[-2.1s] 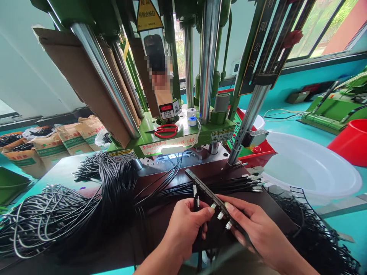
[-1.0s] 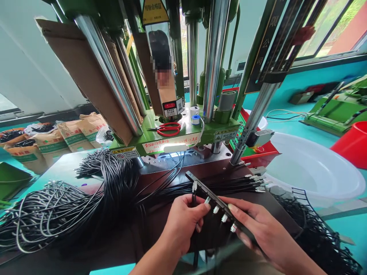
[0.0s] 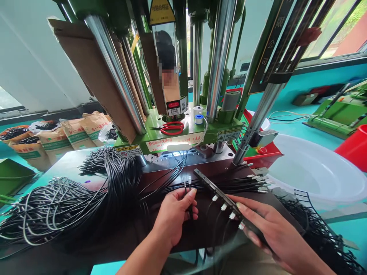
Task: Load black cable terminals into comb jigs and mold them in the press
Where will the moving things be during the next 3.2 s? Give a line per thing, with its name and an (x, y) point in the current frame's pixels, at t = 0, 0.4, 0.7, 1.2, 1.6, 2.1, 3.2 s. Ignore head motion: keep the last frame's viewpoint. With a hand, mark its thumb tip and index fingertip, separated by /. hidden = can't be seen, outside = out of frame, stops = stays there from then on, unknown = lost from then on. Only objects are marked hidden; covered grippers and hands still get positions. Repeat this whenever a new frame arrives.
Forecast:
metal comb jig bar: (226, 199) (223, 201) (222, 202) (225, 201) (221, 204) (219, 206) (201, 212)
small bunch of black cables with metal terminals: (215, 222) (214, 222) (213, 223) (216, 223) (213, 225) (212, 226) (206, 234)
left hand: (198, 191)/(196, 194) (207, 198)/(202, 204) (206, 199)/(204, 206) (199, 198)/(196, 196) (198, 193)/(193, 202) (198, 195)/(196, 204) unknown
right hand: (235, 205)/(225, 196) (233, 204)/(223, 199) (232, 206)/(222, 200) (235, 206)/(224, 199) (232, 209)/(220, 201) (231, 210)/(218, 204) (218, 216)/(216, 218)

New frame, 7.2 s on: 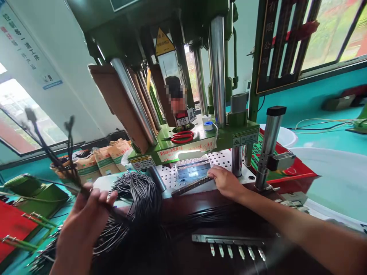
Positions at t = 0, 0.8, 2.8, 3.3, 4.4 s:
metal comb jig bar: (228, 240) (233, 240) (189, 168) hidden hidden
metal comb jig bar: (193, 185) (185, 193) stops
small bunch of black cables with metal terminals: (232, 261) (238, 265) (196, 202) (193, 203) (202, 190)
right hand: (211, 174)/(210, 180) (262, 239)/(248, 226) (190, 169)/(191, 167) (186, 171)/(190, 170) (201, 166)/(201, 164)

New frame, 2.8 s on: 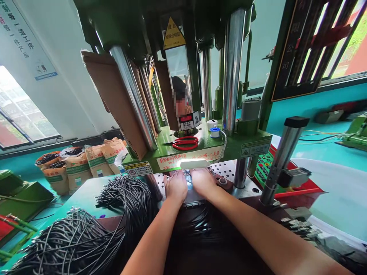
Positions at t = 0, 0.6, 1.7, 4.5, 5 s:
small bunch of black cables with metal terminals: (198, 218) (195, 219) (206, 205) (193, 207) (193, 207)
left hand: (183, 176)/(185, 173) (187, 178)/(190, 173) (201, 175)/(202, 170) unknown
right hand: (190, 177)/(192, 175) (187, 179)/(190, 178) (203, 174)/(202, 171) unknown

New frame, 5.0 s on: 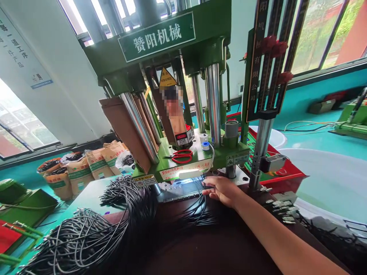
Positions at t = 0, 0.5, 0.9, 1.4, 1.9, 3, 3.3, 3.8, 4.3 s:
long bundle of black cables with metal terminals: (221, 216) (221, 216) (214, 216) (204, 218) (201, 216) (205, 219) (205, 219) (208, 214) hidden
right hand: (204, 181)/(204, 179) (198, 194)/(199, 195) (203, 229)/(198, 210) (208, 233)/(200, 214) (196, 219)/(193, 215) (192, 216)/(193, 217) (192, 217)/(192, 215) (254, 206)/(243, 201) unknown

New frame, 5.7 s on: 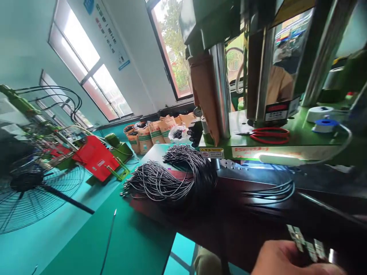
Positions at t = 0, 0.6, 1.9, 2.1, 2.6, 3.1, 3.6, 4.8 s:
small bunch of black cables with metal terminals: hidden (315, 251) (322, 252) (333, 266) outside (322, 258) outside outside

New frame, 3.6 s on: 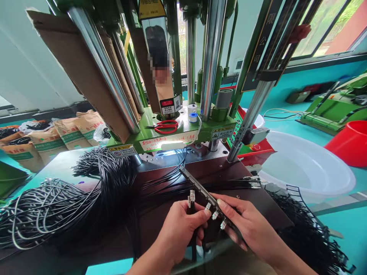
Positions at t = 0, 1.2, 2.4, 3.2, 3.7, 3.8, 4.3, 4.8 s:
metal comb jig bar: (210, 199) (215, 200) (216, 203) (218, 202) (213, 209) (212, 208) (211, 211) (207, 211)
small bunch of black cables with metal terminals: (198, 223) (199, 222) (205, 226) (209, 226) (206, 231) (206, 230) (205, 233) (208, 235)
left hand: (211, 210)/(206, 215) (200, 198)/(197, 205) (201, 198)/(201, 210) (178, 192)/(177, 196) (193, 201)/(192, 212) (194, 201)/(192, 212) (194, 202)/(191, 212) (172, 175)/(172, 184)
right hand: (218, 201)/(206, 195) (222, 201)/(211, 196) (223, 206)/(213, 199) (225, 205)/(216, 199) (222, 212)/(211, 205) (222, 213)/(211, 206) (219, 218)/(207, 211) (221, 220)/(217, 218)

